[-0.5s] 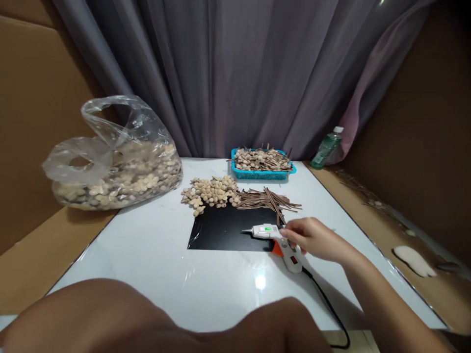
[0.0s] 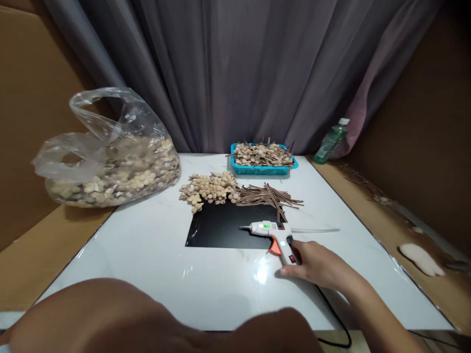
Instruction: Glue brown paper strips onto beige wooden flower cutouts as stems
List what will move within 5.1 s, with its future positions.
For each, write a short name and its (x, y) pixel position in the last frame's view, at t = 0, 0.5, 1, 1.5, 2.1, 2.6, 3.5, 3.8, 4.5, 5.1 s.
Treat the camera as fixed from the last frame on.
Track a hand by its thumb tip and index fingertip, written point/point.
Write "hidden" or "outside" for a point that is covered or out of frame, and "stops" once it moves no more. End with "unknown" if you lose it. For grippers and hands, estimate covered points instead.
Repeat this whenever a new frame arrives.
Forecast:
white hot glue gun: (278, 237) (277, 230) (270, 208) (268, 215) (270, 233) (272, 225) (273, 228) (266, 235) (261, 236) (261, 241)
beige wooden flower cutout: (195, 203) (195, 203) (193, 199) (227, 217) (225, 213) stops
right hand: (281, 270)/(297, 264) (284, 249)/(288, 252) (256, 226)/(257, 216) (257, 231)/(252, 227) (259, 239)/(254, 242) (261, 233)/(254, 236) (263, 236)/(255, 239) (255, 243)/(254, 247) (251, 241)/(254, 249) (252, 246)/(259, 254)

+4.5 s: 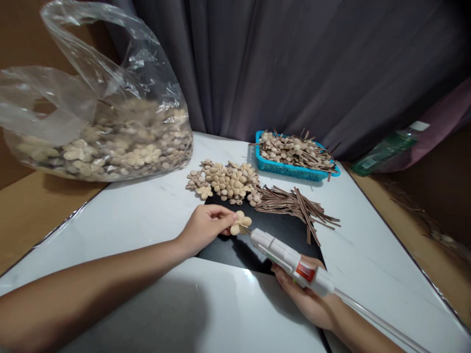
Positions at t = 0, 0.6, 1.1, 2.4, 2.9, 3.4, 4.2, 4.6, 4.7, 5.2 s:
white hot glue gun: (291, 265) (291, 271) (292, 264) (295, 265) (295, 265) (296, 270) (290, 278) (292, 272) (292, 271) (324, 241)
right hand: (276, 269)/(278, 279) (277, 275)/(285, 289) (278, 269)/(281, 283) (279, 270)/(282, 282) (279, 269)/(280, 280) (281, 273)/(284, 284) (280, 278)/(279, 281) (280, 276)/(278, 277) (280, 274)/(279, 277) (318, 239)/(305, 259)

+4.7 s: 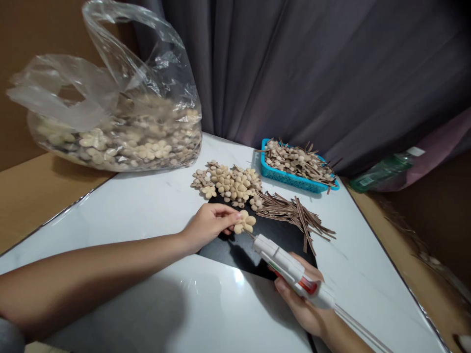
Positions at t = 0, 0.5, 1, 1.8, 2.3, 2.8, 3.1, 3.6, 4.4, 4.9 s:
white hot glue gun: (293, 274) (323, 249) (306, 275) (307, 279) stops
beige wooden flower cutout: (244, 223) (242, 218) (242, 208) (243, 212) (257, 230) (268, 256) (268, 253) (264, 259) (264, 249) (261, 251)
brown paper strip: hidden hidden hidden (302, 209) (282, 191) (256, 216) (256, 217) (259, 224) (255, 218) (260, 217)
left hand: (243, 216)/(244, 219) (240, 212)/(240, 214) (240, 209)/(237, 204) (242, 212)/(238, 208) (250, 227)/(252, 228) (259, 251)/(258, 254) (258, 249)/(258, 253) (255, 254)/(257, 258) (254, 245)/(256, 249) (252, 245)/(255, 250)
right hand: (278, 278)/(276, 281) (317, 248)/(302, 266) (297, 262)/(324, 297) (306, 214)/(303, 213) (295, 190)/(294, 197) (259, 204)/(269, 224) (257, 207)/(265, 225) (261, 216)/(261, 225) (259, 213)/(259, 224) (264, 211)/(262, 219)

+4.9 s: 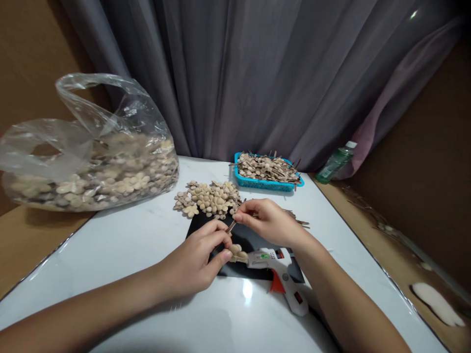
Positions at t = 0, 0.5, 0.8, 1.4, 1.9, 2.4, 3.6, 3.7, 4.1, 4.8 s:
beige wooden flower cutout: (236, 254) (240, 260) (237, 255) (235, 246) (236, 248) (232, 240) (226, 224) (226, 223) (225, 225) (225, 228)
brown paper strip: (232, 226) (237, 221) (234, 219) (234, 219) (233, 218) (232, 217) (219, 242) (219, 243) (217, 249) (215, 253)
left hand: (228, 251)/(232, 254) (227, 258)/(234, 262) (226, 253)/(232, 255) (225, 245)/(230, 249) (224, 244)/(230, 247) (224, 237)/(227, 241) (222, 222)/(225, 219) (222, 222)/(225, 219) (222, 225)/(226, 224) (221, 227)/(228, 226)
right hand: (234, 219)/(236, 226) (250, 203)/(253, 211) (248, 203)/(250, 212) (246, 206)/(247, 214) (243, 207)/(245, 216) (243, 207)/(245, 215) (234, 239)/(230, 238) (234, 237)/(231, 237) (231, 236)/(231, 236) (230, 235)/(235, 234)

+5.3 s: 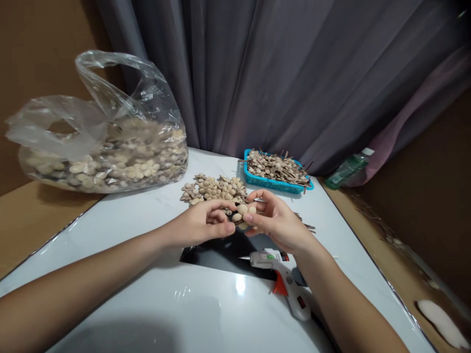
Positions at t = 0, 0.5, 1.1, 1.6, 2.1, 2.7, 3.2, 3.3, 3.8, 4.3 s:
beige wooden flower cutout: (244, 216) (245, 210) (241, 215) (239, 215) (242, 219) (257, 211) (252, 210) (249, 210) (244, 214) (250, 212)
brown paper strip: (228, 221) (226, 218) (226, 221) (224, 224) (225, 229) (237, 224) (236, 218) (237, 218) (234, 223) (237, 218)
left hand: (237, 228)/(239, 212) (239, 228)/(238, 212) (239, 227)/(239, 211) (239, 228)/(235, 212) (238, 237)/(239, 212) (220, 257)/(237, 241) (219, 213)/(223, 214) (225, 224)/(230, 222) (225, 225)/(232, 227) (225, 224)/(230, 226)
right hand: (245, 218)/(249, 201) (248, 209)/(253, 196) (243, 216)/(250, 199) (240, 218)/(247, 200) (245, 219)/(250, 199) (260, 211)/(262, 193) (253, 209)/(260, 195) (251, 209)/(257, 196) (246, 216)/(253, 197) (252, 212)/(258, 193)

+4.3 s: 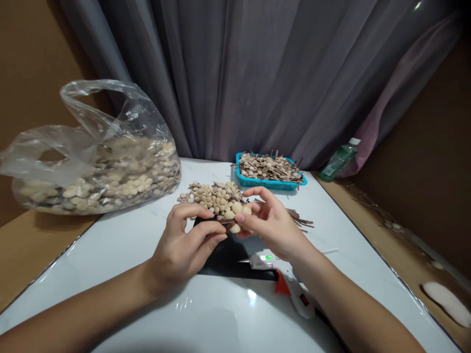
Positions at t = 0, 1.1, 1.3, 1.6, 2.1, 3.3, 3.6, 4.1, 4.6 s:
beige wooden flower cutout: (238, 216) (257, 200) (259, 198) (256, 202) (251, 207) (248, 209) (248, 209) (247, 209) (240, 216)
brown paper strip: (227, 224) (233, 206) (236, 202) (233, 208) (229, 213) (228, 216) (228, 216) (229, 218) (224, 231)
left hand: (216, 230)/(220, 232) (219, 262)/(229, 274) (236, 293)/(247, 296) (232, 284)/(233, 295) (235, 293)/(234, 301) (234, 297)/(237, 301) (234, 293)/(243, 298) (241, 312)/(245, 314) (226, 309)/(228, 303)
right hand: (238, 215)/(246, 197) (253, 200)/(262, 185) (257, 196)/(266, 184) (254, 201)/(262, 186) (249, 207)/(256, 191) (246, 209)/(253, 194) (246, 207)/(253, 193) (246, 209)/(252, 194) (243, 217)/(246, 199)

